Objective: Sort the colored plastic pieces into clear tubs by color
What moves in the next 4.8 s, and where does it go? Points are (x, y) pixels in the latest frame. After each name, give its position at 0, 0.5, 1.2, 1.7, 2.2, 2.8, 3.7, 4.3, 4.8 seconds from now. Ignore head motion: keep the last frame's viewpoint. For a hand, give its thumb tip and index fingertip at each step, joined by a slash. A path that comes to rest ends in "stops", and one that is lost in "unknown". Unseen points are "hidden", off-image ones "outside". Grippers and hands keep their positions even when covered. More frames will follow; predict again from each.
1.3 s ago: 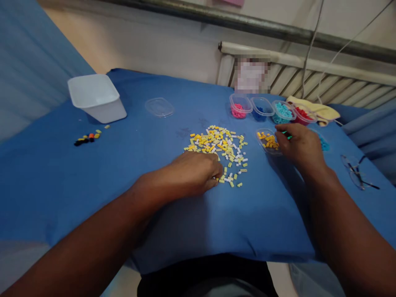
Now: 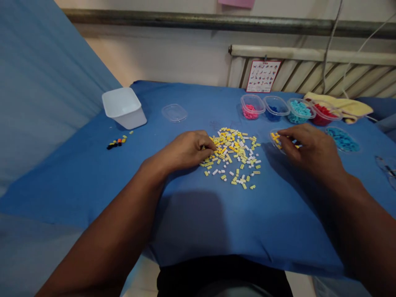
small yellow plastic piece: hidden hidden hidden hidden (208, 144) (244, 155) hidden hidden hidden
left hand: (212, 152)/(216, 155) (212, 158)/(211, 159) (209, 136)/(209, 137) (201, 152)/(205, 152) (208, 149)/(210, 147) (242, 158)/(238, 156) (200, 164)/(205, 164) (247, 161)/(243, 162) (237, 172)/(234, 148)
right hand: (280, 140)/(275, 136) (247, 169)/(241, 168) (267, 153)/(263, 156) (257, 158)/(258, 168) (250, 165)/(246, 165) (250, 161)/(247, 160) (287, 140)/(284, 139) (246, 167)/(243, 166) (292, 136)/(289, 134)

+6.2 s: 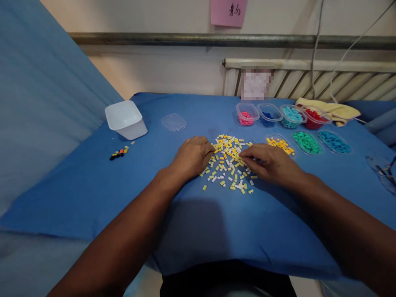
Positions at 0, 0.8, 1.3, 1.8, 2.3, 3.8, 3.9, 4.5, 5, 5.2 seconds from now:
left hand: (213, 152)/(214, 155) (210, 162)/(213, 161) (208, 154)/(213, 152) (209, 154)/(213, 152) (208, 153)/(212, 153) (214, 156)/(216, 156) (213, 155)/(218, 155) (239, 158)/(230, 157) (219, 142)/(220, 140) (209, 140)/(212, 139)
right hand: (244, 159)/(240, 159) (224, 163)/(223, 165) (223, 164)/(221, 165) (223, 163)/(224, 167) (219, 162)/(221, 167) (283, 134)/(277, 131) (284, 135)/(278, 131) (241, 160)/(237, 154) (279, 132)/(275, 129) (281, 134)/(278, 130)

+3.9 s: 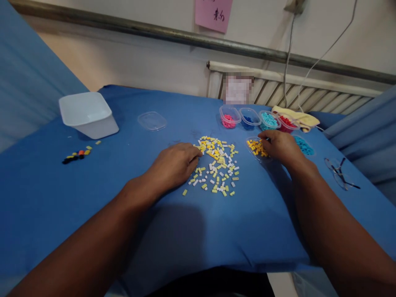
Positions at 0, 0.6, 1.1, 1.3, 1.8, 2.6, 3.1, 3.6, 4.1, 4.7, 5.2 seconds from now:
bunch of yellow plastic pieces: hidden hidden hidden hidden hidden hidden hidden (213, 154) (222, 157) (261, 147) (259, 148)
left hand: (196, 160)/(200, 159) (222, 163)/(213, 162) (202, 145)/(203, 144) (191, 144)/(195, 142) unknown
right hand: (263, 140)/(258, 136) (224, 165)/(219, 158) (258, 137)/(255, 134) (260, 139)/(257, 135) (221, 168)/(210, 168) (220, 180)/(211, 180) (219, 181)/(211, 181) (215, 160)/(212, 153) (219, 165)/(216, 152) (264, 141)/(261, 136) (262, 145)/(259, 142)

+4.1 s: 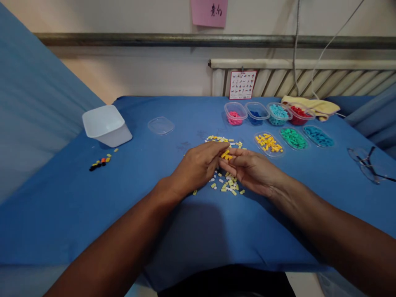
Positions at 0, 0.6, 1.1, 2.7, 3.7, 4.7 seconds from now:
bunch of yellow plastic pieces: (228, 155) (271, 140) (268, 142) hidden hidden hidden
left hand: (222, 156)/(231, 149) (207, 147)/(213, 141) (201, 144)/(206, 139) (204, 154)/(210, 157) (211, 152)/(217, 149) (229, 133)/(237, 134)
right hand: (225, 163)/(221, 150) (273, 135)/(269, 130) (272, 139)/(268, 136) (237, 170)/(232, 175) (226, 188)/(222, 193) (249, 148)/(243, 147)

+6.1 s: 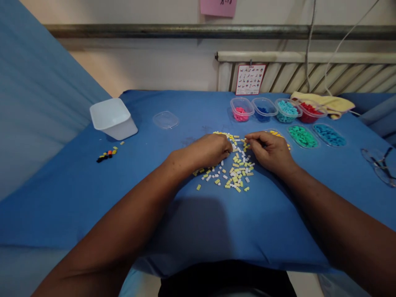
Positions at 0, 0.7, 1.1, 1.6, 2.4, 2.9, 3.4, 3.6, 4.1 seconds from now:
left hand: (225, 152)/(227, 158) (224, 153)/(228, 158) (224, 154)/(224, 159) (219, 149)/(224, 149) (239, 138)/(238, 137) (219, 124)/(223, 119) (181, 118)/(185, 113) (183, 119)/(187, 114) (184, 120)/(188, 115)
right hand: (251, 140)/(245, 138) (246, 145)/(238, 144) (241, 151)/(235, 148) (226, 160)/(221, 161) (238, 141)/(237, 140) (274, 132)/(270, 128) (275, 130)/(269, 126) (277, 129)/(271, 124) (231, 139)/(225, 140)

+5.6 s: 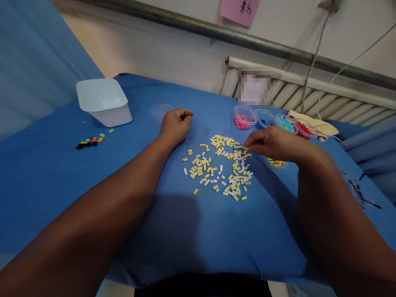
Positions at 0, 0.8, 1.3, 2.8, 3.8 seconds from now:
right hand: (251, 148)/(247, 150) (242, 151)/(233, 151) (278, 148)/(271, 146) (232, 143)/(225, 144) (269, 143)/(269, 146)

